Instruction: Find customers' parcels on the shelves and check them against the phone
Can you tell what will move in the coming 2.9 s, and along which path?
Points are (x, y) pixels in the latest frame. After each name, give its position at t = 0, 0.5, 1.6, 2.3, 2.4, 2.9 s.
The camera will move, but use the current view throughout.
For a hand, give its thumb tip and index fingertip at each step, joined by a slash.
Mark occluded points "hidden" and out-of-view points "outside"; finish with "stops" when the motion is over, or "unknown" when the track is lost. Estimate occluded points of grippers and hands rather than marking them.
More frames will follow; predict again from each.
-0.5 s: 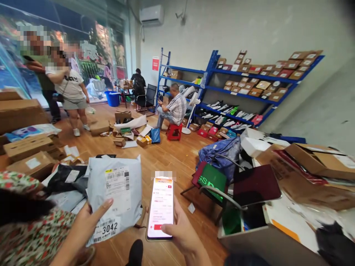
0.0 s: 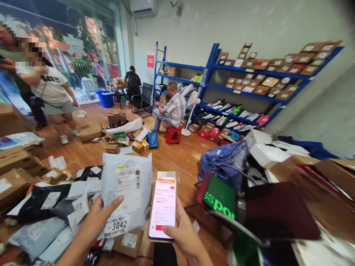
smartphone: (163, 209) (191, 142) (188, 119) (139, 101) (132, 99) (118, 95)
pale grey mailer bag labelled 3042: (125, 194) (172, 137) (174, 118) (127, 101) (120, 100) (101, 97)
left hand: (126, 195)/(121, 191) (173, 134)/(166, 138) (178, 116)/(169, 120) (127, 98)/(123, 104) (120, 96)/(117, 103) (100, 95)/(99, 97)
right hand: (164, 229)/(166, 193) (197, 142)/(188, 140) (191, 122)/(185, 117) (140, 100)/(139, 101) (133, 97)/(133, 99) (120, 93)/(117, 95)

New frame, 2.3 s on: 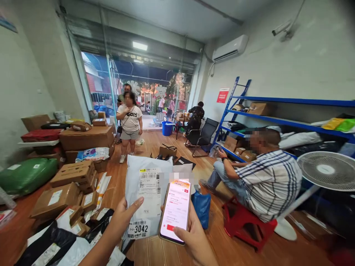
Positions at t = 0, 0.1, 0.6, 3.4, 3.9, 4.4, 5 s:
smartphone: (175, 211) (164, 188) (154, 151) hidden hidden (132, 211) (136, 177)
pale grey mailer bag labelled 3042: (146, 196) (140, 179) (136, 147) hidden hidden hidden hidden
small flat cardboard box with white label: hidden hidden hidden outside outside (129, 257) (130, 188)
left hand: (143, 197)/(141, 194) (137, 178)/(136, 179) (135, 144)/(134, 145) (111, 246)/(109, 247) unknown
right hand: (175, 229)/(181, 195) (161, 197)/(170, 178) (156, 151)/(155, 148) unknown

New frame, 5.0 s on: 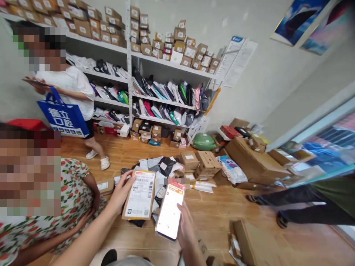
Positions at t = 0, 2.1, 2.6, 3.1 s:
small flat cardboard box with white label: (139, 195) (105, 177) (99, 184) (100, 181)
left hand: (136, 175)/(135, 171) (93, 168)/(99, 172) (96, 167)/(98, 172) (97, 165)/(97, 171)

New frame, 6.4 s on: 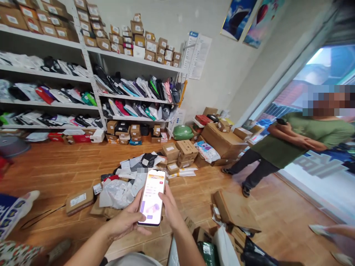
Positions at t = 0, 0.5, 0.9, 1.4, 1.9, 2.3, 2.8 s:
smartphone: (153, 197) (164, 204) (165, 205) (165, 203) (164, 201) (158, 193) (135, 183)
left hand: (145, 219)/(145, 186) (156, 224)/(157, 191) (156, 225)/(157, 192) (163, 220)/(158, 189) (157, 220)/(157, 186) (153, 211)/(150, 180) (129, 200)/(125, 177)
right hand: (158, 193)/(157, 182) (164, 216)/(167, 193) (163, 219)/(167, 194) (170, 204)/(168, 192) (176, 189)/(172, 188) (168, 185)/(161, 184) (144, 174)/(136, 179)

